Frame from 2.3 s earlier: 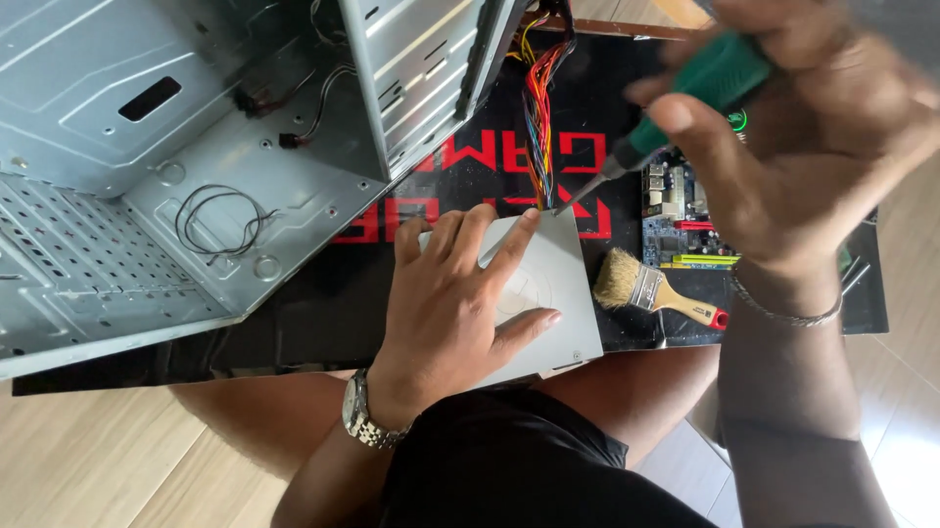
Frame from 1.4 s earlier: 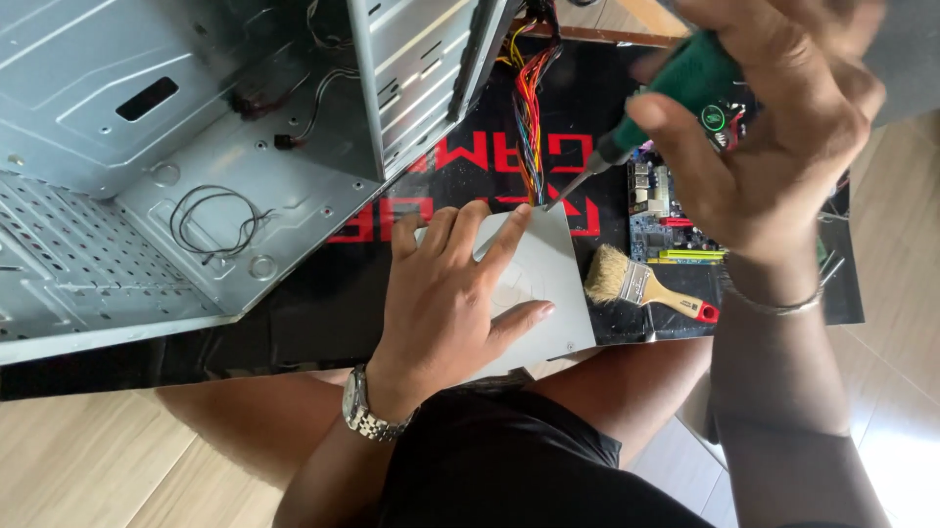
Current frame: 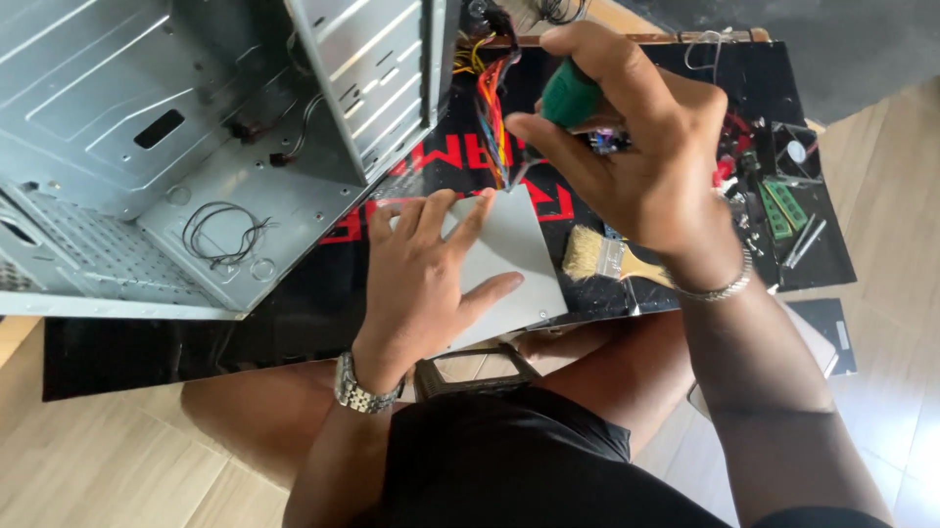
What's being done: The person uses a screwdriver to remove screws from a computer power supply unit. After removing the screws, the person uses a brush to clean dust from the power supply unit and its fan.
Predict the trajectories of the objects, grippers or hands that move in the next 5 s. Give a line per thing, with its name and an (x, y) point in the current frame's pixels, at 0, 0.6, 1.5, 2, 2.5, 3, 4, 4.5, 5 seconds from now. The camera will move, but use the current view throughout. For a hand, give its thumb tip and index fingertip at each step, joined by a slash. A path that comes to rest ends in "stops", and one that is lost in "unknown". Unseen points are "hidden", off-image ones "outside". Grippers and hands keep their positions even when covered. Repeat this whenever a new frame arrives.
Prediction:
green-handled screwdriver: (555, 114) (866, 292) (877, 249) (871, 286) (705, 311) (669, 329) (671, 350) (645, 333) (588, 332)
gray power supply unit with cables: (482, 271) (471, 279) (469, 270) (510, 254) (505, 250) stops
left hand: (520, 277)/(486, 196) (525, 270)/(508, 206) (503, 233)/(483, 200) (578, 284)/(565, 265) (620, 334)/(603, 305) (551, 347)/(544, 337) (536, 367)/(506, 313) (512, 340)/(504, 325) (505, 341)/(503, 323)
right hand: (511, 121)/(555, 48) (931, 309)/outside (929, 261)/outside outside (795, 302)/(791, 277) (751, 318)/(759, 287) (727, 356)/(724, 331) (686, 348)/(740, 285) (638, 374)/(654, 284)

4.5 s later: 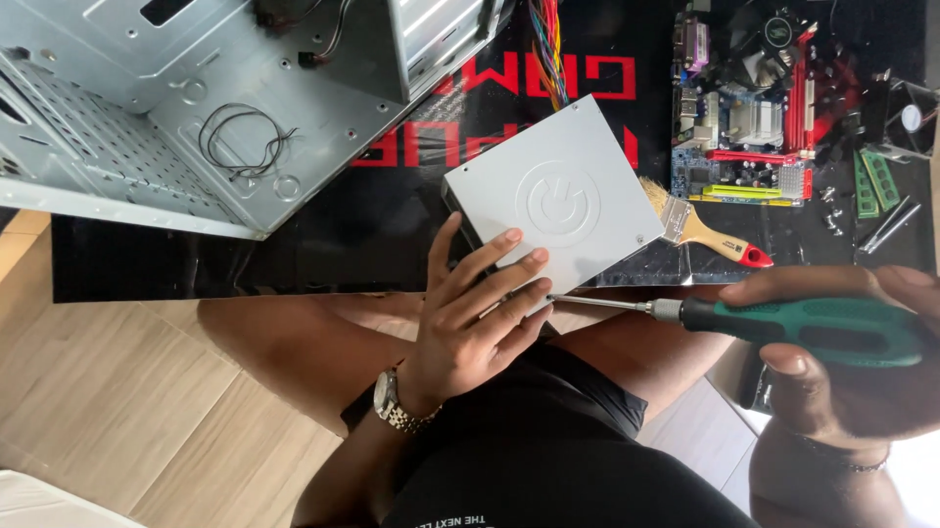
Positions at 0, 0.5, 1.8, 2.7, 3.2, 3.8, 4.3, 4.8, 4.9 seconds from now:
green-handled screwdriver: (720, 317) (673, 313) (696, 366) (690, 338) (703, 320) (658, 329) (673, 314) (683, 304) (697, 291)
left hand: (554, 304)/(550, 287) (548, 304)/(549, 284) (545, 303)/(541, 291) (547, 305)/(542, 293) (546, 306)/(542, 295) (595, 383)/(597, 295) (629, 368)/(664, 291) (638, 319)/(679, 289) (652, 313)/(661, 300)
right hand: (770, 340)/(863, 275) (718, 366)/(802, 270) (863, 387)/(799, 356) (850, 369)/(730, 327) (779, 296)/(708, 258) (659, 405)/(751, 326) (651, 380)/(746, 306) (618, 337)/(726, 289) (624, 348)/(701, 282)

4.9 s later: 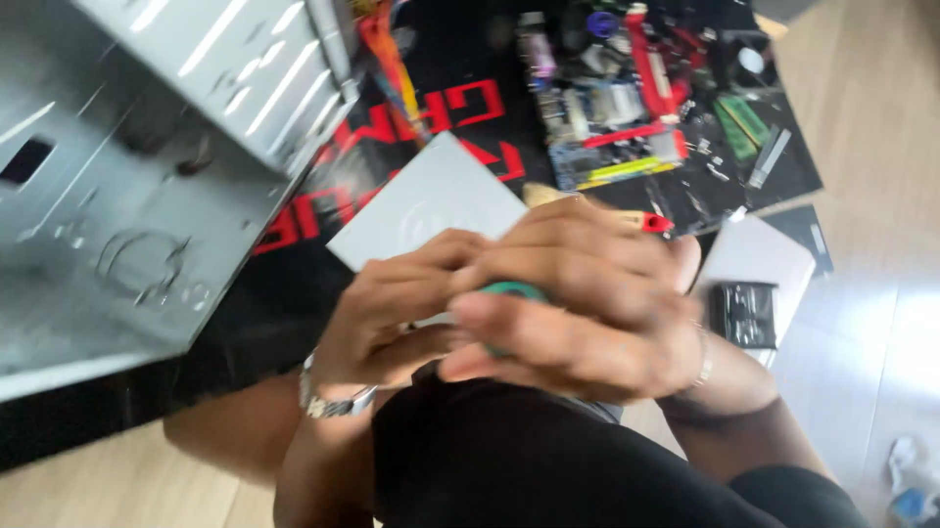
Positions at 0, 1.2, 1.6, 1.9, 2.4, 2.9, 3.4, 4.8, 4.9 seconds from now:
green-handled screwdriver: (499, 305) (860, 160) (850, 148) (866, 150) (851, 165) (818, 190) (799, 213) (745, 237) (729, 242)
gray power supply unit with cables: (430, 227) (478, 219) (487, 215) (492, 215) (493, 211) (493, 211) (508, 188) (492, 204) (489, 203)
left hand: (465, 337)/(493, 315) (527, 278)/(502, 249) (531, 273)/(506, 244) (537, 264)/(513, 239) (691, 272)/(678, 253) (725, 236)/(704, 198) (654, 270)/(657, 184) (579, 303)/(536, 228) (581, 298)/(548, 256)
right hand: (455, 373)/(466, 308) (897, 167)/outside (868, 157)/(929, 147) (901, 155)/outside (908, 165)/outside (870, 192)/(916, 182) (883, 202)/(902, 184) (837, 222)/(874, 181) (825, 224)/(863, 181)

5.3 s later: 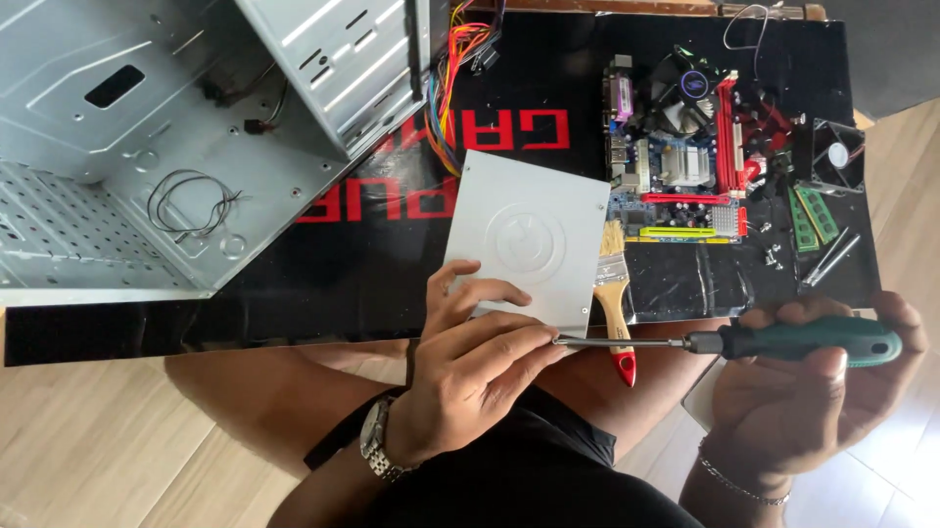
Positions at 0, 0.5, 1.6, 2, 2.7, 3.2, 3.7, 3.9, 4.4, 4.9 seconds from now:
green-handled screwdriver: (727, 343) (710, 352) (636, 325) (543, 283) (478, 272) (388, 294) (434, 285) (439, 291) (438, 267) (421, 289)
left hand: (566, 346)/(552, 338) (523, 322)/(511, 335) (479, 331)/(453, 282) (460, 317)/(443, 270) (449, 321)/(435, 270) (472, 322)/(459, 264) (454, 316)/(471, 259) (458, 327)/(468, 257) (459, 306)/(491, 255) (459, 309)/(478, 254)
right hand: (828, 352)/(887, 306) (804, 374)/(895, 324) (714, 345)/(714, 312) (604, 295)/(658, 211) (620, 250)/(543, 248) (444, 339)/(402, 244) (433, 336)/(449, 238) (429, 340)/(442, 235) (442, 326)/(453, 232) (444, 335)/(425, 227)

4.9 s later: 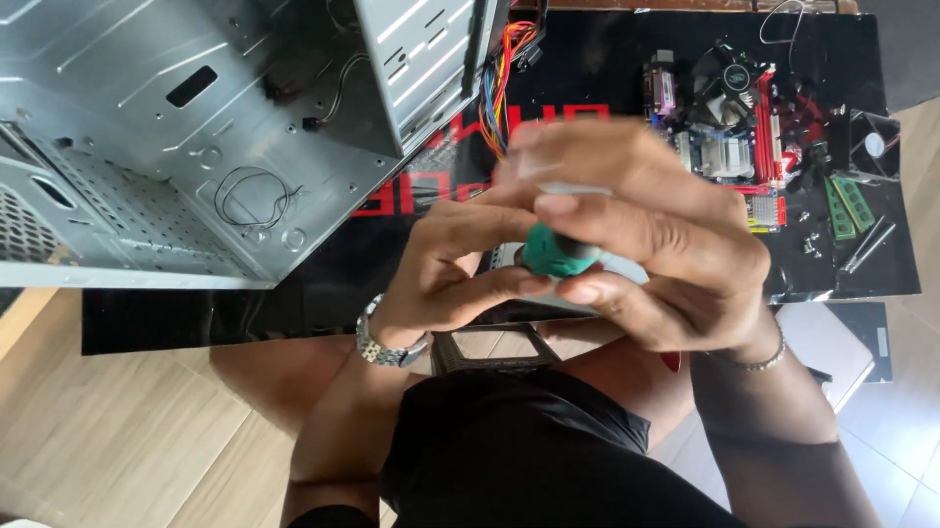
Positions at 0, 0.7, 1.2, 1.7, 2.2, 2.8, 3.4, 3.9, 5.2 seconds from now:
green-handled screwdriver: (552, 252) (549, 258) (558, 233) (549, 236) (527, 281) (866, 243) (807, 223) (796, 219) (796, 219)
gray power supply unit with cables: (570, 238) (570, 238) (570, 238) (570, 238) (570, 238) (588, 230) (573, 242) (561, 244) (534, 243)
wooden paintbrush with red tip: (671, 358) (671, 358) (671, 358) (671, 358) (671, 358) (671, 358) (671, 358) (671, 358) (632, 321)
left hand: (552, 281)/(566, 231) (556, 289)/(562, 227) (561, 276)/(545, 230) (553, 279)/(542, 232) (541, 301)/(515, 269) (697, 325)/(619, 219) (657, 343)/(581, 214) (629, 335)/(533, 244) (511, 322)/(510, 260)
right hand: (560, 298)/(546, 199) (551, 304)/(550, 209) (537, 272)/(546, 181) (522, 283)/(548, 201) (619, 333)/(604, 277) (870, 261)/(924, 308) (800, 233)/(828, 256) (658, 361)/(692, 308) (559, 304)/(590, 305)

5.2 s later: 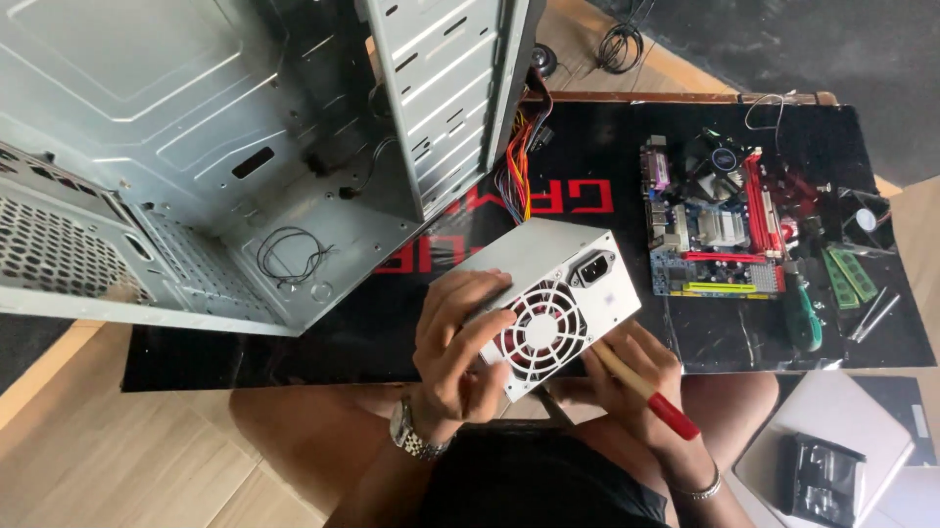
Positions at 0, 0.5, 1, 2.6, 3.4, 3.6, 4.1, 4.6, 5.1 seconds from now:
gray power supply unit with cables: (536, 301) (536, 297) (541, 300) (548, 305) (551, 297) (544, 301) (552, 303) (554, 312) (549, 278)
wooden paintbrush with red tip: (632, 378) (591, 439) (616, 426) (625, 421) (659, 388) (662, 367) (683, 381) (651, 399) (718, 405)
left hand: (510, 370)/(511, 315) (528, 350)/(501, 303) (518, 338)/(522, 304) (545, 346)/(534, 312) (540, 348)/(512, 303) (539, 349)/(507, 304) (546, 354)/(529, 309) (577, 364)/(527, 309) (556, 306)/(557, 228)
right hand: (562, 360)/(592, 362) (587, 434)/(571, 382) (613, 359)/(607, 338) (589, 391)/(584, 368) (613, 351)/(618, 343) (600, 359)/(623, 343) (602, 386)/(607, 368) (632, 408)/(624, 373) (668, 380)/(672, 376)

